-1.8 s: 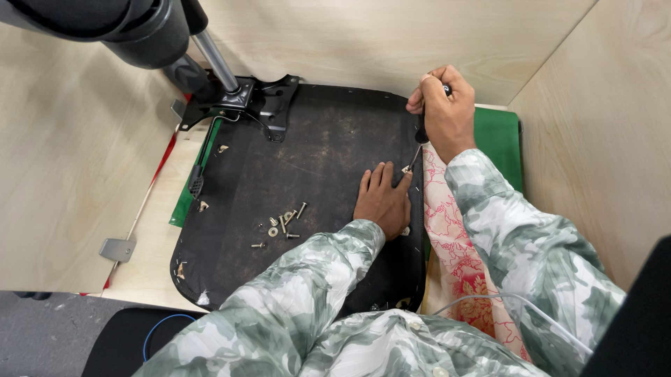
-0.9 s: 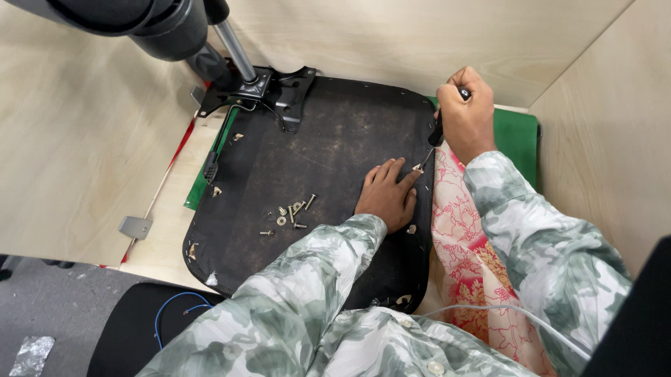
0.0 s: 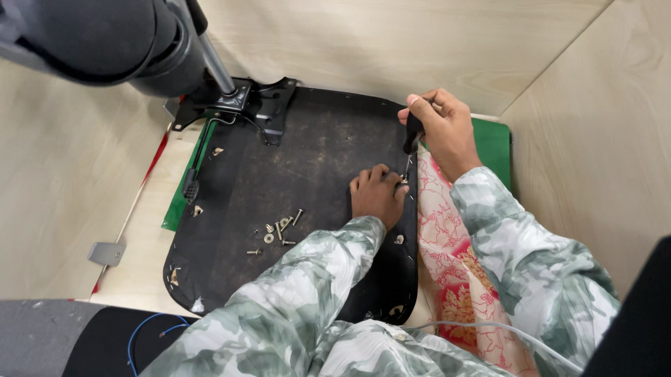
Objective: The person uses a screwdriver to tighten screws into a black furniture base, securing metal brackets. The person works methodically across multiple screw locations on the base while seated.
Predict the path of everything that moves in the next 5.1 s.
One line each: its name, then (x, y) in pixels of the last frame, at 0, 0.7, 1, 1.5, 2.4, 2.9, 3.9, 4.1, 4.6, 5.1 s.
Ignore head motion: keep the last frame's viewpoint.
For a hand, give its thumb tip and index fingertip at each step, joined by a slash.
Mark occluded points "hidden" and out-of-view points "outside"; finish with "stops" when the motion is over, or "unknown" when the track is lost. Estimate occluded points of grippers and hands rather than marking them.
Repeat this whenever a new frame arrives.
black-handled screwdriver: (412, 137) (425, 134) (421, 132) (429, 135) (430, 134) (432, 131) (429, 134) (428, 134) (432, 137) (428, 132)
left hand: (405, 190)/(399, 180) (408, 172)/(404, 171) (403, 171)/(402, 169) (410, 171)/(406, 166) (399, 175)/(407, 167) (410, 173)/(409, 167) (403, 177)/(406, 160) (411, 195)/(402, 169) (408, 197)/(406, 174) (409, 197)/(406, 172)
right hand: (413, 97)/(412, 107) (449, 82)/(429, 97) (435, 82)/(422, 99) (441, 89)/(440, 99) (445, 85)/(446, 104) (464, 78)/(438, 92) (451, 75)/(441, 100) (462, 84)/(441, 94) (449, 91)/(450, 104) (461, 79)/(440, 93)

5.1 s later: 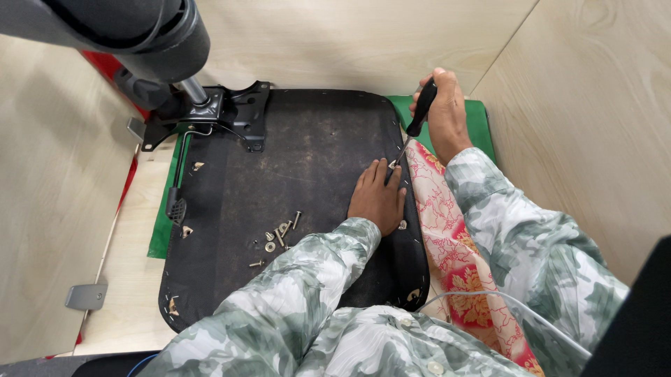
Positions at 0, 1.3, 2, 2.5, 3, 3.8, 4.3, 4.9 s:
right hand: (443, 68)/(423, 84) (447, 75)/(424, 74) (435, 74)/(424, 80) (431, 67)/(412, 84) (424, 74)/(418, 82) (420, 72)/(416, 83) (428, 67)/(420, 91) (423, 79)/(409, 90)

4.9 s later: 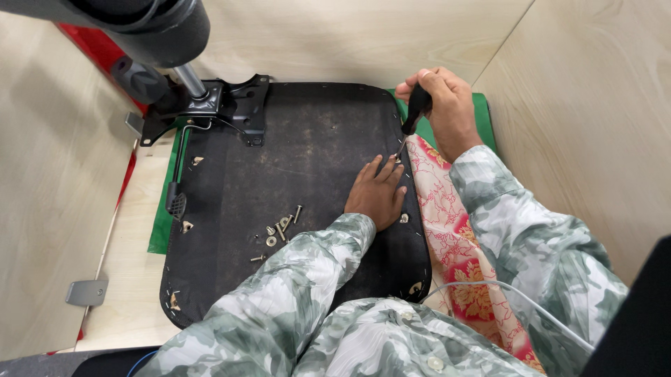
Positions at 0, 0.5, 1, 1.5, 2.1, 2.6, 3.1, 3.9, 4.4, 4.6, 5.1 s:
left hand: (403, 188)/(399, 165) (404, 190)/(400, 166) (404, 190)/(401, 168) (404, 191)/(399, 168) (403, 193)/(399, 166) (402, 203)/(398, 175) stops
right hand: (427, 71)/(412, 82) (434, 62)/(425, 85) (425, 61)/(407, 74) (426, 70)/(421, 79) (435, 64)/(415, 77) (429, 70)/(422, 78) (443, 54)/(424, 69) (433, 58)/(423, 87) (432, 70)/(407, 85) (424, 68)/(413, 83) (431, 73)/(416, 87)

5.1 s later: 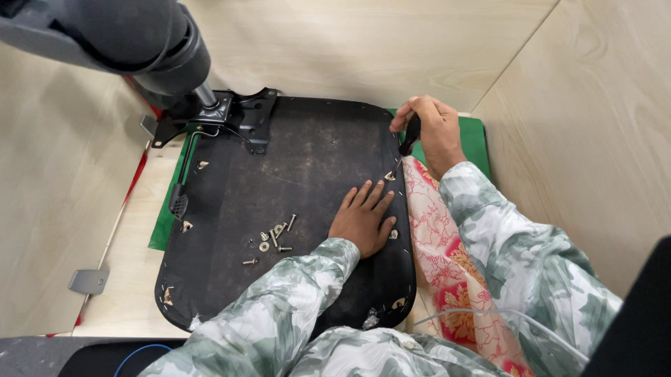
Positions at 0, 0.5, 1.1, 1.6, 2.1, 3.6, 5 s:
black-handled screwdriver: (408, 142) (408, 142) (419, 150) (419, 145) (416, 152) stops
right hand: (418, 103)/(405, 115) (424, 95)/(402, 103) (431, 104)/(425, 115) (444, 91)/(431, 109) (420, 116)/(429, 126) (418, 94)/(417, 119) (435, 87)/(422, 111)

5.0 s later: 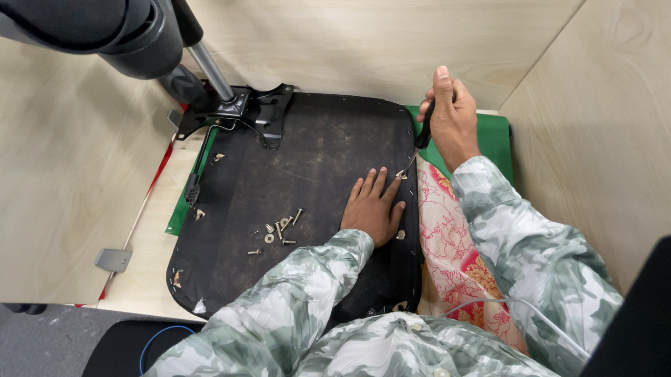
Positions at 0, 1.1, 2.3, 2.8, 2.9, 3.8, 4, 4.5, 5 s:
black-handled screwdriver: (424, 137) (416, 136) (422, 136) (414, 138) (410, 139) (414, 130) (406, 129) (428, 133) (417, 131)
right hand: (443, 70)/(429, 97) (432, 73)/(413, 102) (438, 69)/(425, 98) (426, 90)/(414, 102) (417, 96)/(415, 107) (434, 85)/(426, 95) (416, 85)/(404, 96) (449, 83)/(445, 94) (445, 81)/(433, 88)

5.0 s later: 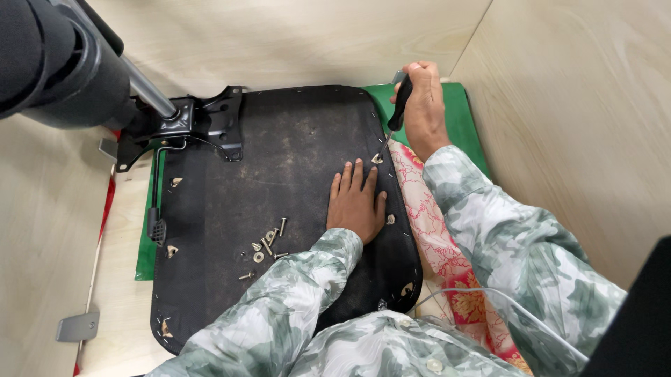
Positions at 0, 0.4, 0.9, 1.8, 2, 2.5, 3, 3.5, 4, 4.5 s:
black-handled screwdriver: (396, 118) (379, 127) (393, 125) (398, 137) (411, 131) (408, 128) (401, 133) (409, 130) (403, 136) (424, 127)
left hand: (383, 194)/(372, 167) (382, 195)/(373, 168) (418, 208)/(387, 168) stops
right hand: (417, 63)/(404, 71) (361, 89)/(370, 93) (362, 91)/(374, 111) (372, 104)/(374, 118) (384, 91)/(382, 108) (405, 71)/(393, 96) (375, 101)/(384, 103) (382, 82)/(382, 113) (380, 105)/(394, 110) (409, 63)/(398, 93)

